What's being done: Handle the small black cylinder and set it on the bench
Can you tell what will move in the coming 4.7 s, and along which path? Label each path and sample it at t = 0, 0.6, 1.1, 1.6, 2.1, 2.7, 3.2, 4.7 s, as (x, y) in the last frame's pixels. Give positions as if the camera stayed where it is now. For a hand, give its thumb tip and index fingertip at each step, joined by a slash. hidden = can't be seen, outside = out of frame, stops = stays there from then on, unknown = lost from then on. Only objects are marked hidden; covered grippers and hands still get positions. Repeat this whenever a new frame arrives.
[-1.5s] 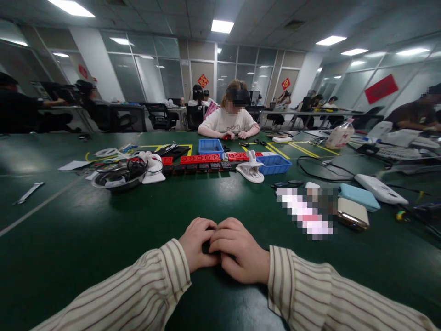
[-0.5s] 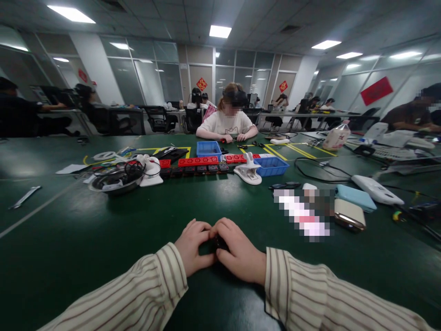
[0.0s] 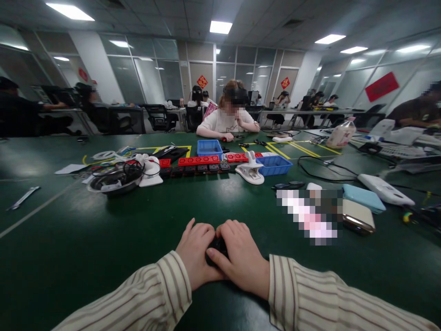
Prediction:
small black cylinder: (215, 251) (205, 258) (214, 253) (204, 256) (215, 252) (208, 258) (214, 252) (208, 258)
black ring cap: (219, 246) (219, 247) (218, 249) (219, 248) (220, 248) (212, 255) (219, 249) hidden
left hand: (224, 269)/(218, 243) (211, 269)/(217, 246) (218, 265)/(215, 246) (214, 267)/(220, 243) (213, 263)/(214, 247) (215, 273)/(219, 234) (213, 263)/(217, 245) (213, 266)/(218, 250)
right hand: (209, 250)/(217, 243) (214, 267)/(201, 254) (208, 259)/(213, 246) (222, 263)/(205, 261) (210, 256)/(213, 245) (221, 262)/(203, 251) (211, 257)/(209, 245) (226, 265)/(209, 264)

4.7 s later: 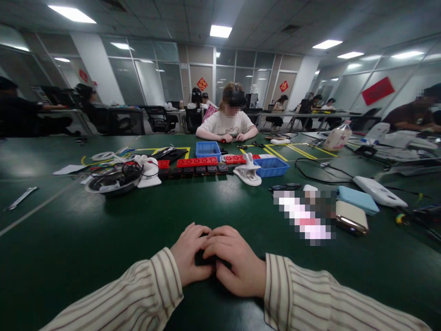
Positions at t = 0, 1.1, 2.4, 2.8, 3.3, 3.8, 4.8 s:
small black cylinder: (204, 257) (202, 254) (211, 252) (207, 255) (212, 251) (210, 254) (209, 250)
left hand: (210, 266)/(215, 250) (212, 264)/(214, 248) (219, 273)/(211, 236) (210, 261)/(210, 248) (216, 267)/(211, 240) (213, 264)/(213, 239) (212, 261)/(208, 247)
right hand: (221, 265)/(205, 263) (219, 265)/(209, 270) (212, 251)/(212, 233) (210, 257)/(207, 250) (203, 255)/(212, 241) (209, 256)/(202, 242) (205, 252)/(212, 243)

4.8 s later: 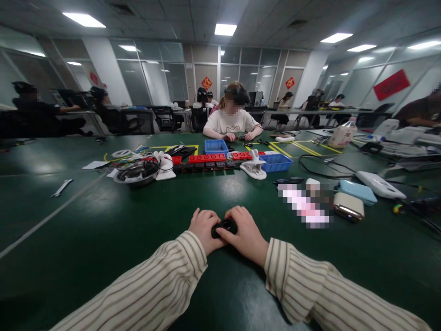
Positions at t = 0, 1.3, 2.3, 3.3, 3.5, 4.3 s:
left hand: (225, 239)/(221, 228) (224, 243)/(226, 225) (224, 241)/(225, 224) (226, 244)/(226, 219) (230, 248)/(225, 215) (226, 246)/(227, 222)
right hand: (220, 230)/(225, 223) (229, 231)/(215, 221) (228, 233)/(216, 224) (227, 235)/(211, 227) (223, 231)/(219, 215) (230, 240)/(216, 239)

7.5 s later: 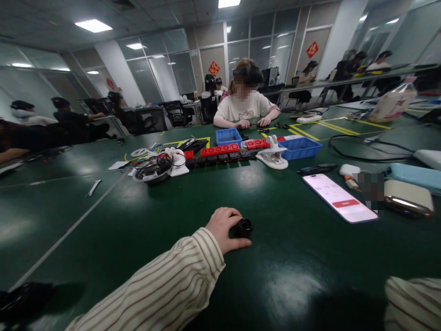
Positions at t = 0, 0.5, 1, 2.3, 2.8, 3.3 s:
black ring cap: (245, 225) (246, 227) (268, 210) (266, 222) stops
left hand: (251, 244)/(245, 225) (248, 242)/(245, 225) (251, 244)/(245, 211) unknown

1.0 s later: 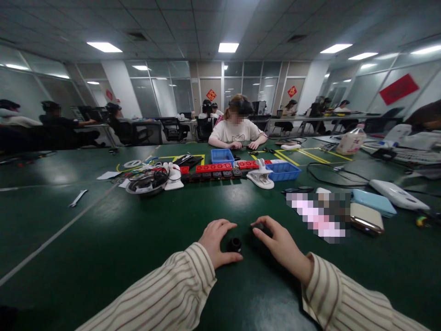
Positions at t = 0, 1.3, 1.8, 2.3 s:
black ring cap: (257, 226) (255, 238) stops
right hand: (256, 229)/(256, 226) (254, 246)/(248, 232) stops

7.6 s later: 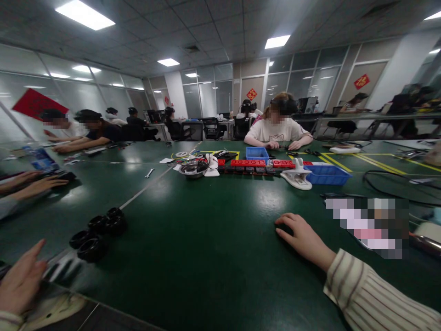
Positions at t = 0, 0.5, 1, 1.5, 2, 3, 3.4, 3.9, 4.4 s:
black ring cap: (283, 227) (282, 228) (283, 228) (283, 225) (264, 223) (253, 220) stops
small black cylinder: (92, 248) (92, 248) (86, 256) (217, 250) (261, 227) (249, 222) (253, 217) stops
right hand: (278, 229)/(275, 226) (277, 229)/(275, 225) (278, 229)/(275, 226) (279, 223)/(274, 220) (257, 225)/(255, 213) (253, 220)/(247, 209) (246, 216)/(253, 214) (251, 225)/(247, 229) (246, 219)/(250, 218)

